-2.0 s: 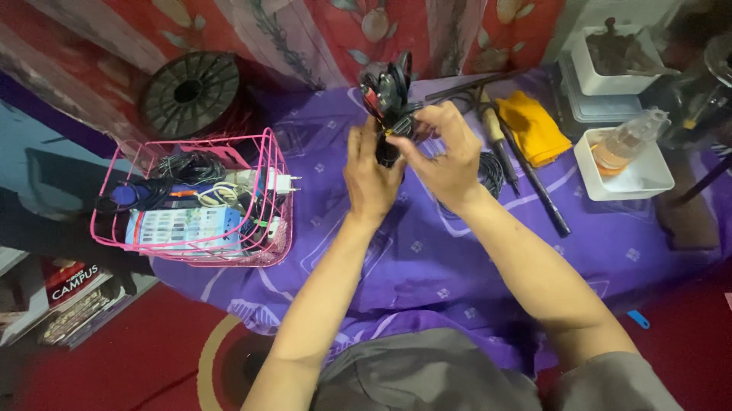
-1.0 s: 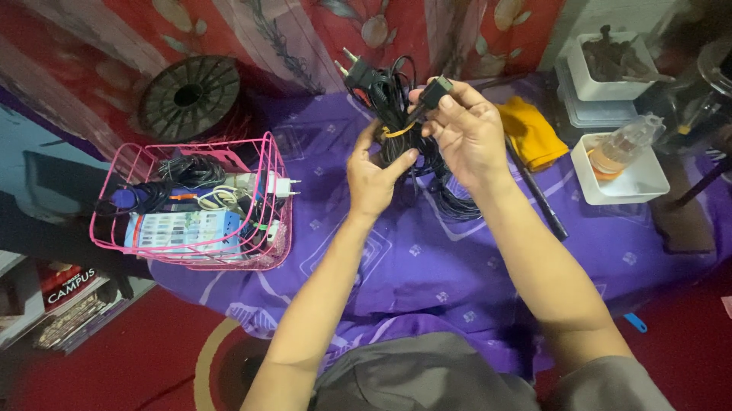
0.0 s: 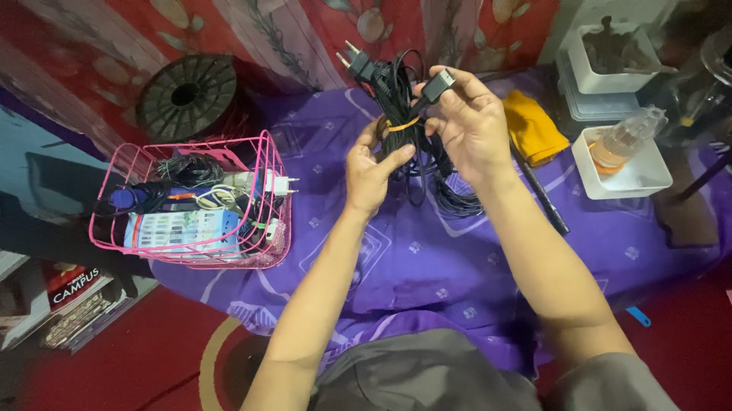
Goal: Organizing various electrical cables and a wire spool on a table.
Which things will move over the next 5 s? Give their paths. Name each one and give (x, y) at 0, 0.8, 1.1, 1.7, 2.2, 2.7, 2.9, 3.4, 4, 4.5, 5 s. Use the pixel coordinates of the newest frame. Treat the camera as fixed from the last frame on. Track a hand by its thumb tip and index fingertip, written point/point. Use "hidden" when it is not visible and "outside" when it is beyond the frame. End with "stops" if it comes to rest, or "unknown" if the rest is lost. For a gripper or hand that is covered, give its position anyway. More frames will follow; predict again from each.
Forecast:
black cable bundle with yellow band: (400, 119) (410, 122) (410, 122) (399, 116) (383, 114) (375, 111) (368, 110) (338, 135) (209, 154) (201, 144) (228, 151)
left hand: (411, 149)/(394, 113) (396, 139)/(407, 119) (395, 139)/(407, 119) (397, 136)/(390, 117) (390, 135)/(368, 111) (381, 136)/(364, 119) (378, 136)/(361, 123) (371, 143)/(381, 115) (257, 164)/(244, 124) (176, 156)/(172, 111) (205, 163)/(214, 130)
right hand: (446, 91)/(438, 71) (464, 83)/(450, 72) (464, 87)/(451, 72) (453, 90)/(462, 50) (421, 120)/(428, 80) (396, 142)/(417, 78) (398, 142)/(422, 73) (383, 158)/(384, 120) (375, 178)/(386, 120) (374, 171)/(380, 118) (375, 167)/(380, 118)

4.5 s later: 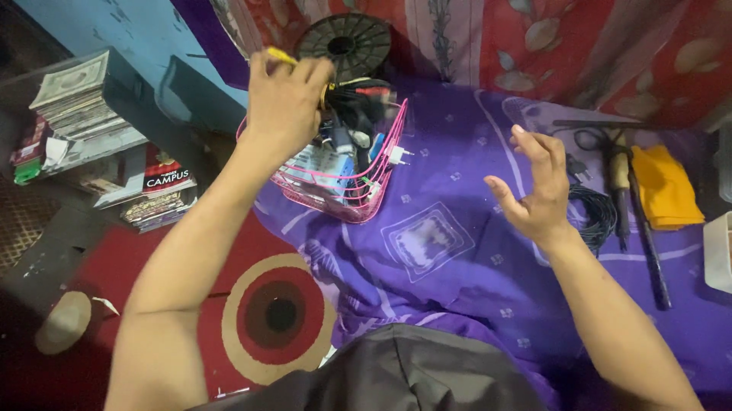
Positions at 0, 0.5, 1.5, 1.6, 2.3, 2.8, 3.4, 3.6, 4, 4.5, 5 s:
black cable bundle with yellow band: (341, 100) (351, 116) (347, 108) stops
coil of thin black wire: (588, 219) (588, 219) (561, 222) (561, 220) (533, 143) (539, 137) (527, 138) (496, 123) (516, 161) (334, 85) (311, 109)
soldering iron with wooden handle and cord: (619, 178) (619, 178) (619, 178) (619, 178) (619, 178) (619, 178) (619, 178) (619, 178) (623, 156) (617, 165) (581, 154)
left hand: (314, 104)/(331, 63) (327, 119)/(347, 93) (495, 168)/(510, 140) (516, 177)/(524, 154) (490, 145)/(488, 143) (495, 143)/(495, 139) (489, 139)/(483, 131) (461, 120)/(460, 121) (475, 140)/(474, 131) (286, 54)/(286, 45) (301, 68)/(297, 62)
right hand: (485, 178)/(519, 130) (488, 175)/(519, 130) (573, 207)/(580, 191) (571, 202)/(578, 184) (572, 151)/(573, 136) (558, 155)/(555, 158) (542, 162)/(550, 160) (528, 180)/(535, 175) (598, 169)/(611, 170) (609, 164)/(626, 171) (578, 171)/(582, 165)

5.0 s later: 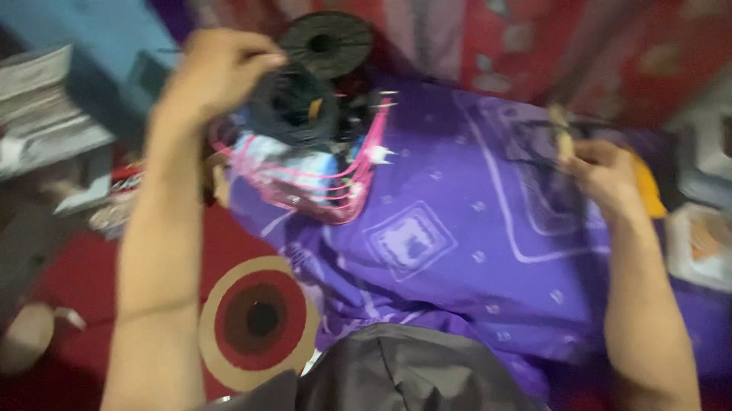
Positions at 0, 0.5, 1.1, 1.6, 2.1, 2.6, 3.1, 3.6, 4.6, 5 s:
coil of thin black wire: (293, 105) (293, 147) stops
soldering iron with wooden handle and cord: (564, 143) (574, 119) (583, 116) (608, 140) (656, 126) (671, 121) (604, 147) (650, 127) outside outside
left hand: (281, 63)/(277, 56) (505, 151)/(501, 106) (570, 165)/(565, 136) (502, 116)/(488, 137) (558, 176)/(556, 182) (585, 178)/(577, 191) (582, 163)/(577, 154) (607, 138)/(609, 130) (637, 181)/(658, 169) (636, 185)/(655, 173)
right hand: (561, 159)/(565, 153) (572, 142)/(569, 131) (566, 145)/(573, 123) (647, 165)/(621, 141) (662, 152)/(643, 126) (659, 151)/(647, 133) (593, 180)/(588, 157) (632, 155)/(624, 130) outside outside

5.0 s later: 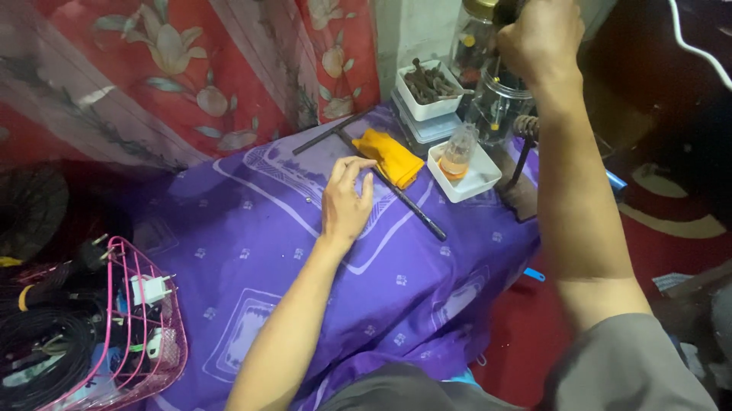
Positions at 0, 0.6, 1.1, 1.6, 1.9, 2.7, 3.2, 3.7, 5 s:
black cable bundle with yellow band: (30, 295) (30, 295) (30, 295) (30, 295) (30, 295) (30, 295) (30, 295) (30, 295) outside
coil of thin black wire: (37, 352) (37, 352) (37, 352) (37, 352) (37, 352) (37, 352) (37, 352) (37, 352) outside
black spool of red and black wire: (27, 215) (27, 215) (27, 215) (27, 215) (27, 215) (27, 215) (27, 215) (30, 234) (298, 217)
pink wire basket of electrical items: (85, 333) (85, 333) (85, 333) (85, 333) (85, 333) (85, 333) (85, 333) (85, 333) (40, 369)
left hand: (369, 176)/(372, 161) (367, 176)/(369, 162) (365, 172)/(366, 160) (308, 158)/(291, 138) (268, 175)/(274, 148) (248, 226)/(214, 204) (229, 310)/(212, 258) (58, 398)/outside (83, 378)/outside
right hand: (508, 32)/(519, 16) (499, 15)/outside (513, 24)/(517, 17) (371, 125)/(382, 110) (283, 192)/(271, 159) (276, 199)/(232, 206) (189, 183)/(177, 171) (59, 208)/(78, 225) (335, 166)/(330, 174)

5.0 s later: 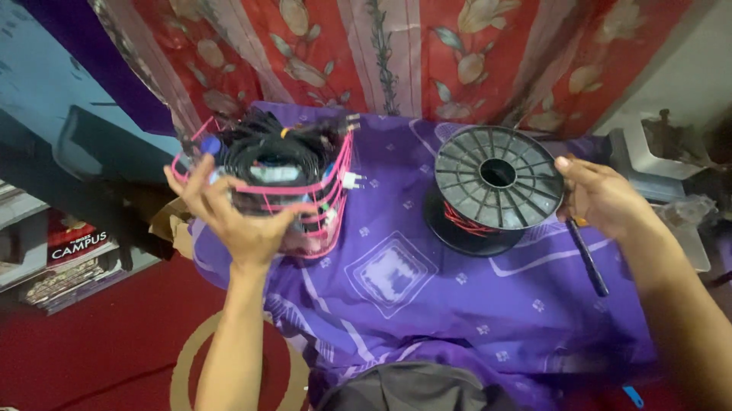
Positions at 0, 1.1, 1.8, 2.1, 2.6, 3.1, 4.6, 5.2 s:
black cable bundle with yellow band: (284, 132) (292, 69) stops
coil of thin black wire: (272, 166) (291, 93) stops
black spool of red and black wire: (492, 188) (510, 176) (478, 157) (463, 136) (468, 147) (476, 144) (447, 106) (462, 115)
pink wire basket of electrical items: (269, 185) (287, 114) stops
left hand: (314, 207)/(239, 180) (362, 152)/(324, 111) (453, 158)/(419, 116) (421, 100)/(414, 87) (439, 127)/(422, 87) (478, 179)/(479, 140) (452, 76)/(443, 71) (450, 74)/(447, 73)
right hand: (561, 162)/(545, 167) (548, 141)/(540, 132) (512, 139)/(517, 125) (483, 155)/(514, 103) (487, 149)/(528, 101) (496, 154)/(521, 107) (491, 143)/(498, 140) (474, 127)/(481, 127)

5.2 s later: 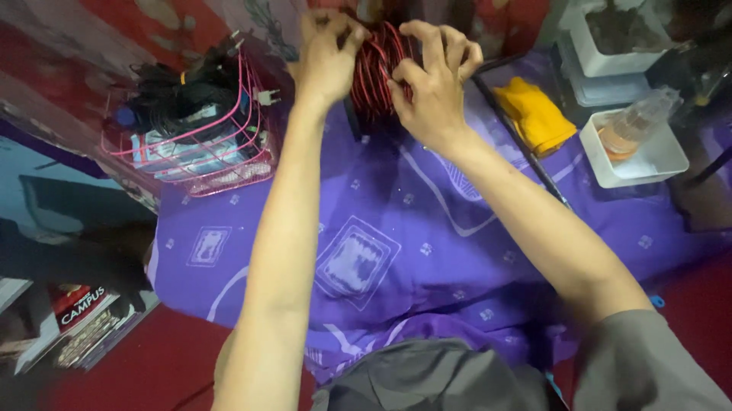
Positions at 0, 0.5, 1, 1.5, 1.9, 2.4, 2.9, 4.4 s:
black spool of red and black wire: (381, 73) (384, 90) (378, 95) (390, 95) (393, 100) (393, 107) (391, 121) (440, 65)
left hand: (359, 29)/(357, 28) (356, 93)/(370, 49) (355, 111)/(364, 63) (366, 107)/(370, 76) (384, 85)/(392, 72) (386, 72)/(375, 58) outside (268, 97)/(277, 98)
right hand: (396, 82)/(401, 82) (400, 133)/(399, 125) (388, 108)/(398, 103) (422, 65)/(435, 34) (417, 81)/(425, 25) (429, 83)/(440, 50) (420, 74)/(431, 57) (486, 34)/(496, 6)

